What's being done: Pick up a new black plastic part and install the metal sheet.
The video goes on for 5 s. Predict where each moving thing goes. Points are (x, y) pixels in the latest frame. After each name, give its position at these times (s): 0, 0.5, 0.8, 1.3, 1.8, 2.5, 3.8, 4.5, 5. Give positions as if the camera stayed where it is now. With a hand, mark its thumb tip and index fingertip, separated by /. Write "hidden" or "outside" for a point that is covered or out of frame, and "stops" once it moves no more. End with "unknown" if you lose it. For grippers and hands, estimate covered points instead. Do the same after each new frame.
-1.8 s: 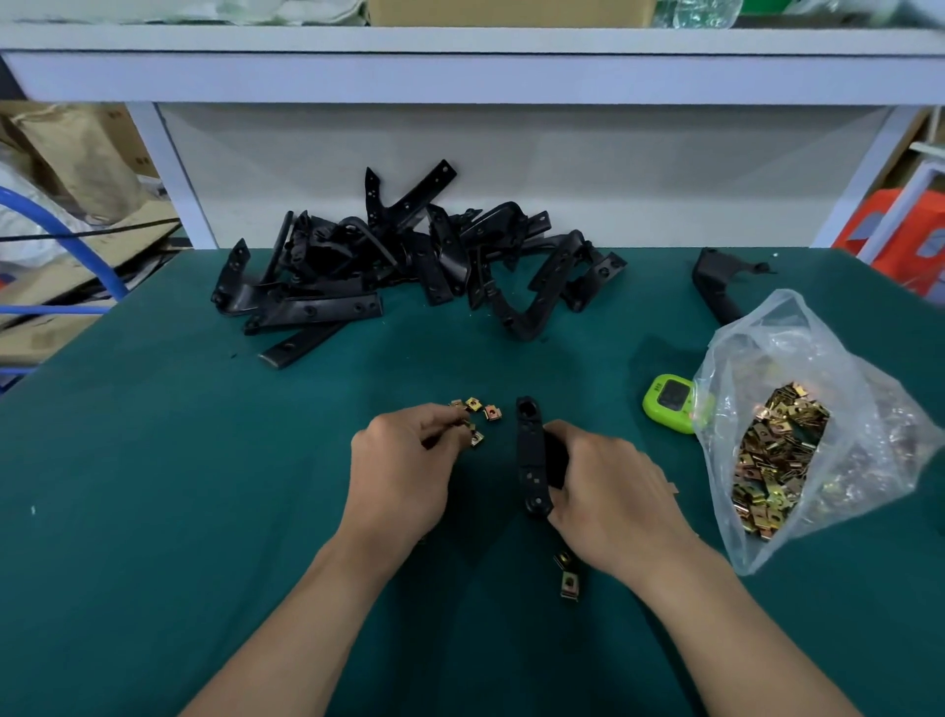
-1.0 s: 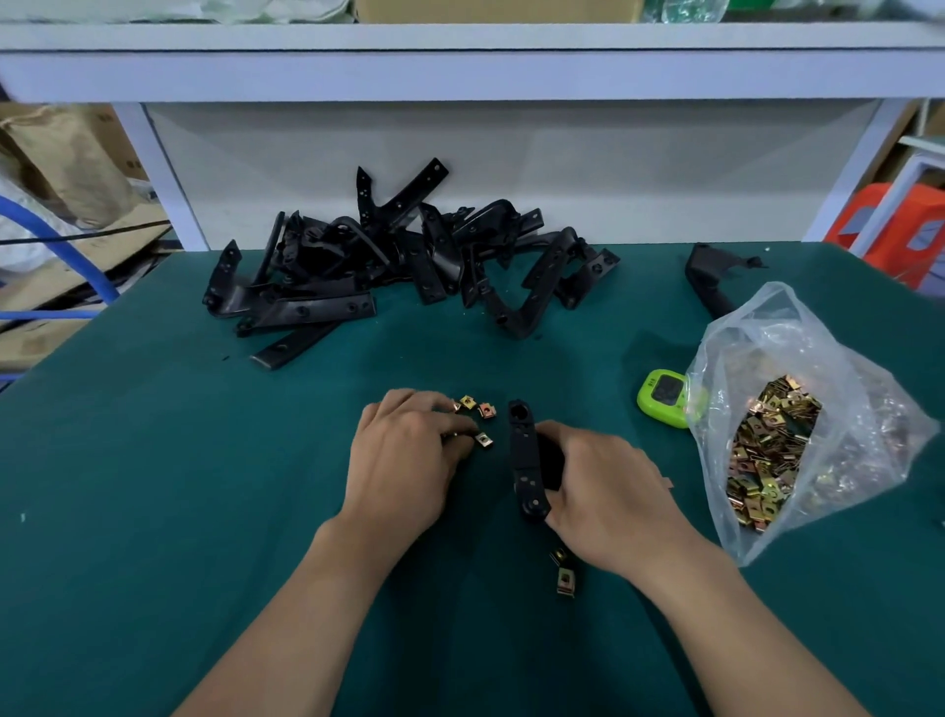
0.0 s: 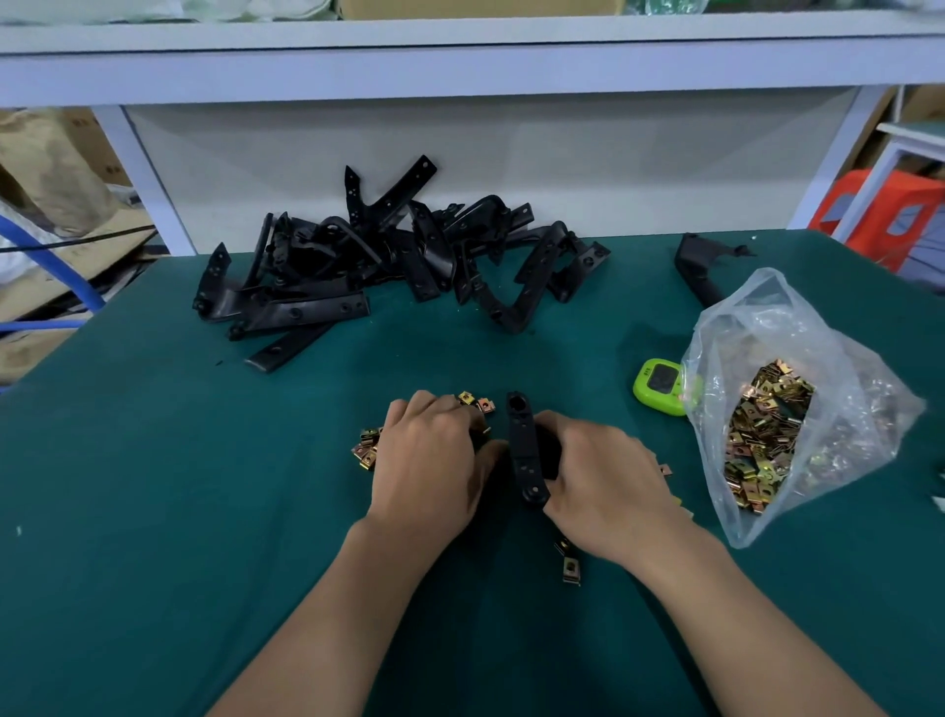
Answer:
black angled plastic bracket: (527, 448) (530, 444) (532, 444) (529, 448) (532, 450) (531, 450) (527, 446) (545, 445) (549, 435)
small brass clip: (484, 433) (456, 430) (470, 414) (501, 428) (502, 416) (507, 429) (509, 438) (541, 413) (543, 409)
left hand: (496, 433)/(480, 433) (472, 416)/(476, 444) (473, 417)/(489, 409) (497, 440)/(505, 420) (488, 403)/(517, 418) (491, 405)/(521, 436) (527, 429)/(502, 485) (543, 493)/(536, 486) (447, 445)/(463, 432)
right hand: (522, 464)/(528, 442) (536, 467)/(535, 444) (534, 462)/(534, 443) (547, 461)/(544, 430) (551, 459)/(548, 424) (551, 467)/(542, 422) (554, 447)/(544, 442) (551, 451)/(569, 437) (558, 452)/(563, 429)

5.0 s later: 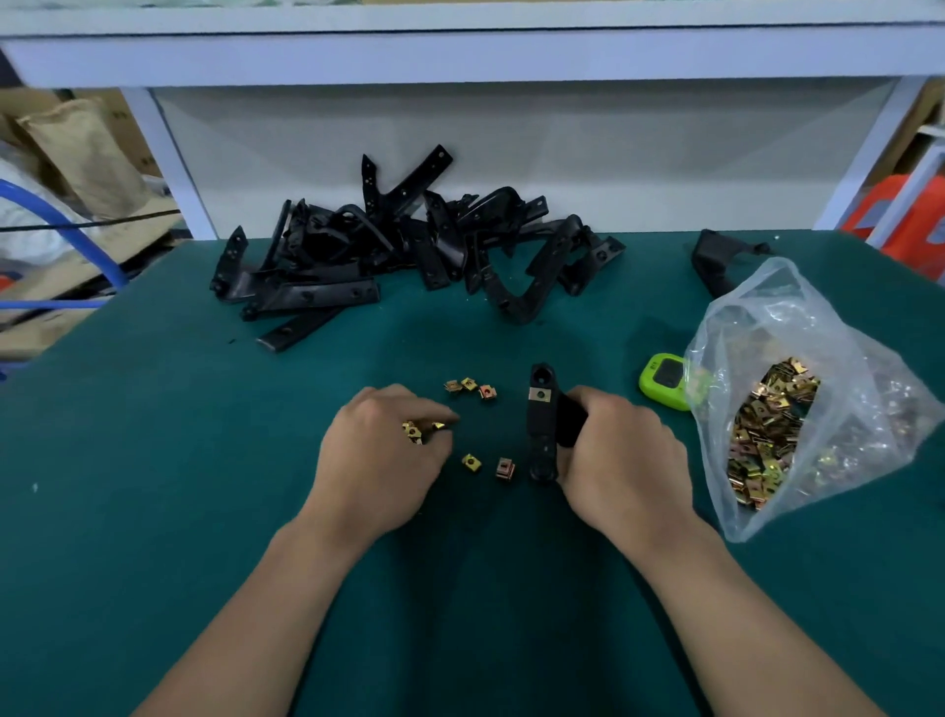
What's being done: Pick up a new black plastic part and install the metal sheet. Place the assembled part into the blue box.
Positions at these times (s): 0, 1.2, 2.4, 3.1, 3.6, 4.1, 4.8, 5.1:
black angled plastic bracket: (548, 423) (534, 430) (550, 420) (548, 416) (538, 421) (525, 417) (559, 386) (883, 399)
small brass clip: (540, 395) (527, 399) (543, 391) (542, 388) (526, 401) (509, 396) hidden hidden
small brass clip: (471, 463) (502, 416) (522, 442) (524, 437) (519, 450) (506, 444) (484, 317) (812, 287)
left hand: (444, 428)/(461, 416) (500, 427)/(506, 411) (514, 446)/(529, 431) (520, 445)/(524, 431) (557, 451)/(524, 370) (531, 443)/(515, 374) (488, 350)/(487, 327) (763, 354)/(842, 316)
right hand: (556, 441)/(562, 418) (547, 444)/(551, 421) (565, 438)/(563, 407) (564, 432)/(571, 409) (571, 426)/(568, 419) (540, 437)/(533, 376) (570, 434)/(543, 407) (892, 473)/(852, 421)

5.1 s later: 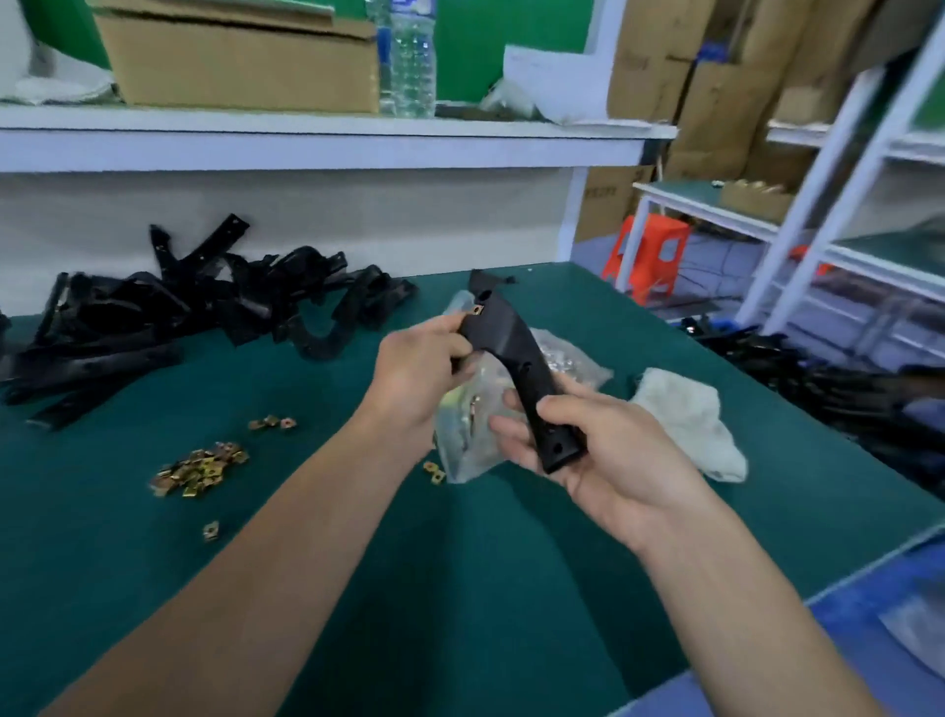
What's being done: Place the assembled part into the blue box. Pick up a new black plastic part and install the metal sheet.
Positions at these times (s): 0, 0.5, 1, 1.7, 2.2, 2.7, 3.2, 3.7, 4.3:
black angled plastic bracket: (524, 370) outside hidden hidden hidden hidden hidden hidden hidden
black angled plastic bracket: (340, 322) hidden hidden hidden (351, 310) (358, 308) (387, 338) (333, 412) (308, 431)
pile of black plastic brackets: (177, 308) (177, 308) (177, 308) (177, 308) (208, 287) (233, 288) (284, 287) (277, 302) (277, 302)
left hand: (467, 354)/(495, 324) (910, 470)/(892, 479) (826, 381)/(826, 385) (435, 288)/(474, 259) (138, 314)/(57, 298) (171, 317)/(144, 319) (251, 315)/(221, 302) (305, 431)/(309, 432) (265, 418)/(282, 402)
right hand: (531, 412)/(512, 386) outside (815, 375)/(788, 388) (454, 276)/(444, 283) (356, 289)/(396, 292) (350, 306)/(380, 299) (374, 305)/(369, 304) (361, 356)/(359, 357) (275, 470)/(308, 434)

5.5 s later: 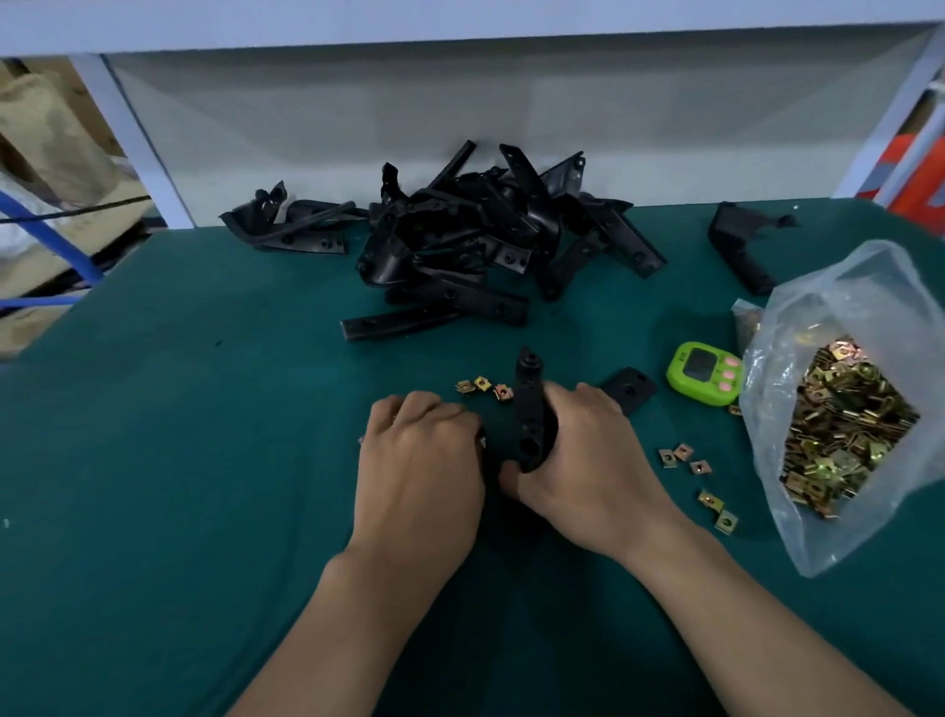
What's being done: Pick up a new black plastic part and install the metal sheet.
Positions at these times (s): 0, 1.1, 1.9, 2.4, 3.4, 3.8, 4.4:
black angled plastic bracket: (537, 421) (558, 397) (545, 418) (557, 411) (589, 418) stops
small brass clip: hidden hidden hidden (507, 415) hidden hidden (493, 386)
left hand: (458, 462)/(468, 468) (515, 411)/(531, 407) (496, 414)/(509, 423) (492, 389)/(505, 414) (537, 403)/(532, 417) (528, 404)/(522, 431) (475, 371)/(490, 392)
right hand: (501, 457)/(539, 443) (535, 430)/(533, 404) (540, 452)/(555, 439) (522, 453)/(525, 421) (524, 419)/(530, 408) (515, 419)/(533, 424) (610, 365)/(635, 303)

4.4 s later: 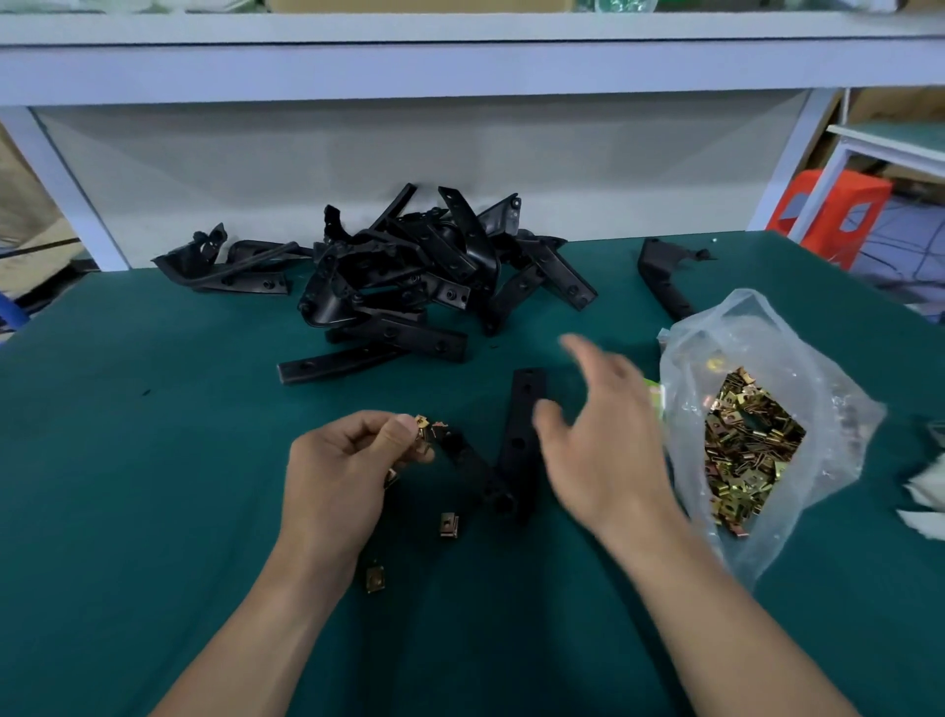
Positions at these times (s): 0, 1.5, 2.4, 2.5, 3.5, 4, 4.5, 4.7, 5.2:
small copper-coloured clip: hidden hidden hidden hidden hidden hidden (512, 450) (481, 439) (452, 441)
small brass clip: (424, 427) (451, 451) (443, 459) (439, 467) hidden hidden hidden hidden hidden
left hand: (406, 413)/(421, 433) (440, 451)/(442, 430) (434, 459)/(428, 431) (438, 464)/(429, 436) (468, 506)/(482, 501) (457, 482)/(465, 477) (464, 481)/(478, 439) (459, 466)/(472, 410) (443, 439)/(460, 450)
right hand: (537, 402)/(557, 341) (463, 454)/(444, 423) (443, 466)/(439, 460) (441, 474)/(438, 474) (620, 472)/(597, 475) (588, 522)/(583, 525) (514, 467)/(519, 463) (473, 465)/(483, 441) (534, 466)/(487, 443)

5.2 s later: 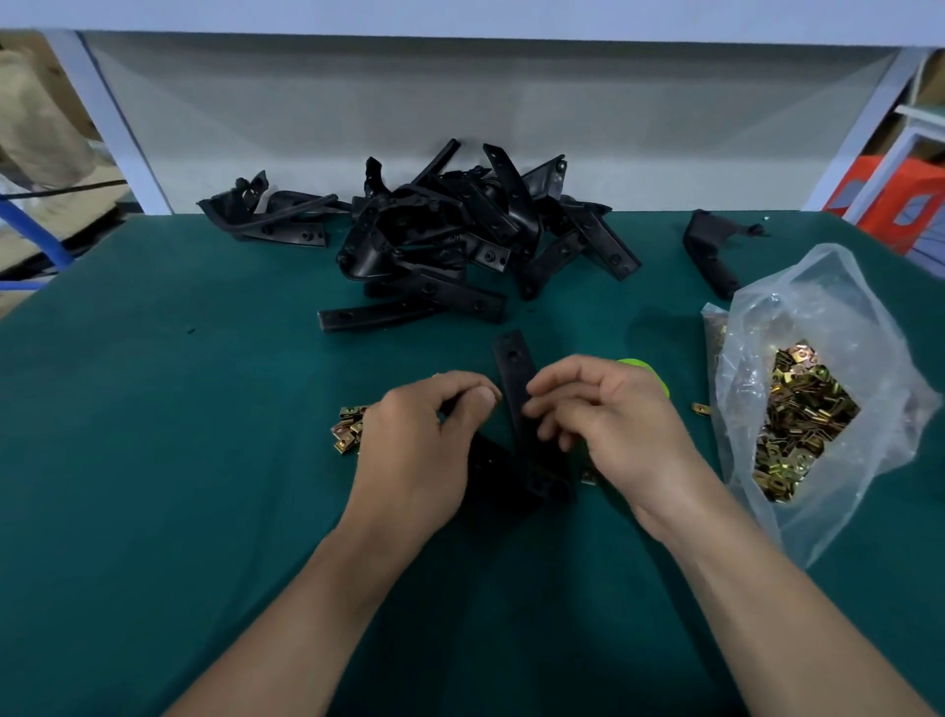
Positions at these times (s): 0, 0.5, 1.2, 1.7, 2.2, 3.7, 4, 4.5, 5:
black angled plastic bracket: (527, 436) (537, 447) (527, 421) (518, 424) (519, 430) (518, 419) (524, 415) (526, 443) (537, 455)
small copper-coloured clip: (495, 393) (441, 364) (479, 379) (493, 402) (504, 411) (497, 405) (502, 403) (513, 408) (513, 421)
left hand: (485, 391)/(503, 402) (442, 367)/(447, 353) (457, 376)/(493, 378) (480, 386)/(505, 407) (493, 399)/(511, 437) (520, 404)/(501, 459) (521, 408)/(493, 460) (522, 416)/(529, 426) (522, 432)/(503, 456)
right hand: (574, 425)/(529, 399) (557, 463)/(501, 447) (583, 403)/(574, 440) (572, 401)/(566, 442) (569, 413)/(553, 444) (554, 432)/(543, 437) (549, 446)/(538, 437) (558, 401)/(561, 444) (566, 398)/(563, 445)

